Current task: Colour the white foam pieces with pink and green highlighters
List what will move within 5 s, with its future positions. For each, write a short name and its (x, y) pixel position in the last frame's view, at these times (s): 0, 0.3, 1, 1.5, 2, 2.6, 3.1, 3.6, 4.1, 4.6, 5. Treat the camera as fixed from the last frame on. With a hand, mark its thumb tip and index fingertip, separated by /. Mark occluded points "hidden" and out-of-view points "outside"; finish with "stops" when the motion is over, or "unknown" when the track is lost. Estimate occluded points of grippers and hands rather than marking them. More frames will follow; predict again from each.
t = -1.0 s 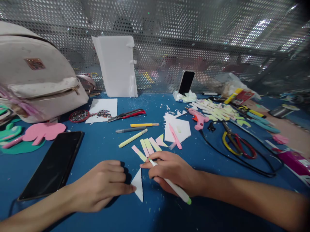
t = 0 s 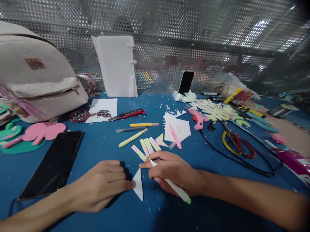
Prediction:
white foam triangle: (138, 184) (138, 184) (138, 180) (139, 182) (143, 187) (144, 188) (144, 188) (143, 185) (144, 187) (145, 188) (146, 186)
green highlighter with white barrel: (170, 182) (173, 186) (173, 187) (174, 187) (176, 189) (174, 190) (173, 174) (164, 168) stops
left hand: (123, 190)/(138, 190) (124, 192)/(135, 194) (122, 192)/(137, 192) (123, 187)/(135, 187) (123, 191)/(139, 187) (123, 196)/(140, 193) (126, 191)/(144, 184) (126, 186)/(143, 183) (126, 186)/(143, 184) (136, 193)/(141, 186) (137, 186)/(140, 185)
right hand: (156, 177)/(151, 180) (158, 183)/(153, 185) (158, 184)/(152, 188) (157, 185)/(152, 187) (160, 193)/(155, 190) (158, 185)/(152, 186) (166, 175)/(152, 167) (153, 169)/(156, 170) stops

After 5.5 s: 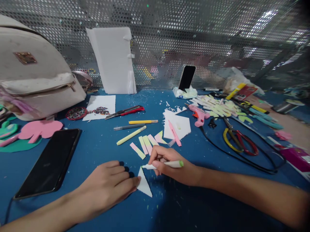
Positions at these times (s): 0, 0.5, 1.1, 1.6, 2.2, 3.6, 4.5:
green highlighter with white barrel: (163, 166) (164, 168) (165, 168) (165, 168) (165, 166) (167, 172) (168, 174)
left hand: (135, 184)/(139, 183) (135, 184)/(140, 183) (135, 184)/(139, 184) (135, 184)/(140, 183) (135, 184)/(139, 183) (129, 198)/(132, 205) (131, 192)/(141, 191)
right hand: (152, 165)/(156, 169) (152, 167)/(157, 171) (153, 164)/(157, 173) (153, 162)/(157, 174) (154, 161)/(156, 172) (156, 167)/(159, 179) (156, 169)/(159, 182)

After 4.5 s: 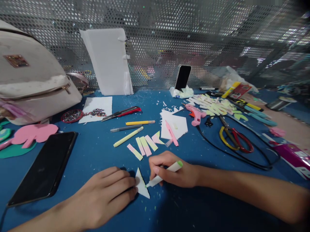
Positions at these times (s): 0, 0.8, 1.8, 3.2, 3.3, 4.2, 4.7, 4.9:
green highlighter with white barrel: (165, 175) (165, 177) (165, 177) (165, 178) (165, 176) (163, 175) (160, 168) (161, 170)
right hand: (153, 170)/(156, 183) (153, 174)/(158, 188) (153, 173)/(157, 189) (153, 171)/(156, 185) (153, 171)/(156, 185) (153, 173)/(155, 185) (149, 168)/(151, 172) (150, 168)/(154, 174)

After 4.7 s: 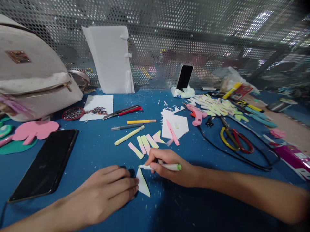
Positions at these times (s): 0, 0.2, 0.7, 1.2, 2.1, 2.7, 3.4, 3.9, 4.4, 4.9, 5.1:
green highlighter with white barrel: (161, 167) (162, 168) (161, 166) (163, 169) (166, 177) (166, 177) (168, 179) (166, 175) (161, 169) (162, 170) (165, 173)
right hand: (150, 167)/(152, 171) (151, 167)/(155, 173) (151, 165)/(154, 172) (153, 164)/(155, 176) (154, 171)/(155, 185) (154, 173)/(157, 187) (155, 177)/(158, 189) (154, 170)/(156, 185) (149, 168)/(148, 172) (150, 168)/(153, 174) (152, 169)/(156, 180)

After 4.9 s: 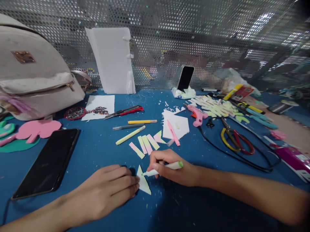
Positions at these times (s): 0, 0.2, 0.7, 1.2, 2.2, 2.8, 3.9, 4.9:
green highlighter with white barrel: (163, 169) (165, 173) (165, 169) (168, 180) (166, 172) (166, 173) (165, 170) (164, 171)
left hand: (133, 192)/(142, 189) (133, 192)/(142, 190) (134, 193)/(143, 190) (133, 193)/(142, 191) (133, 194)/(139, 194) (132, 195)/(136, 188) (134, 184)/(138, 163) (138, 189)/(141, 166)
right hand: (151, 167)/(153, 174) (153, 169)/(156, 180) (155, 165)/(156, 179) (155, 175)/(158, 190) (155, 169)/(158, 177) (155, 170)/(157, 178) (154, 167)/(153, 173) (154, 169)/(154, 175)

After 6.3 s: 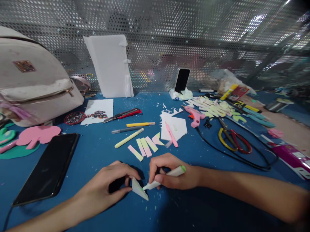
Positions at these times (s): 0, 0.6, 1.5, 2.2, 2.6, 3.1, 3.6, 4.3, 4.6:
white foam triangle: (139, 189) (138, 194) stops
green highlighter with white barrel: (165, 179) (163, 184) (162, 185) (162, 186) (162, 186) (161, 185) (158, 182) (162, 184) (161, 185)
left hand: (131, 184)/(140, 182) (135, 183)/(136, 191) stops
right hand: (154, 181)/(151, 184) (161, 211)/(148, 195) (157, 195)/(153, 203) (157, 197)/(153, 204) (157, 197)/(154, 205) (157, 198)/(152, 205) (158, 200)/(148, 201) (157, 195)/(151, 203) (158, 196)/(150, 203)

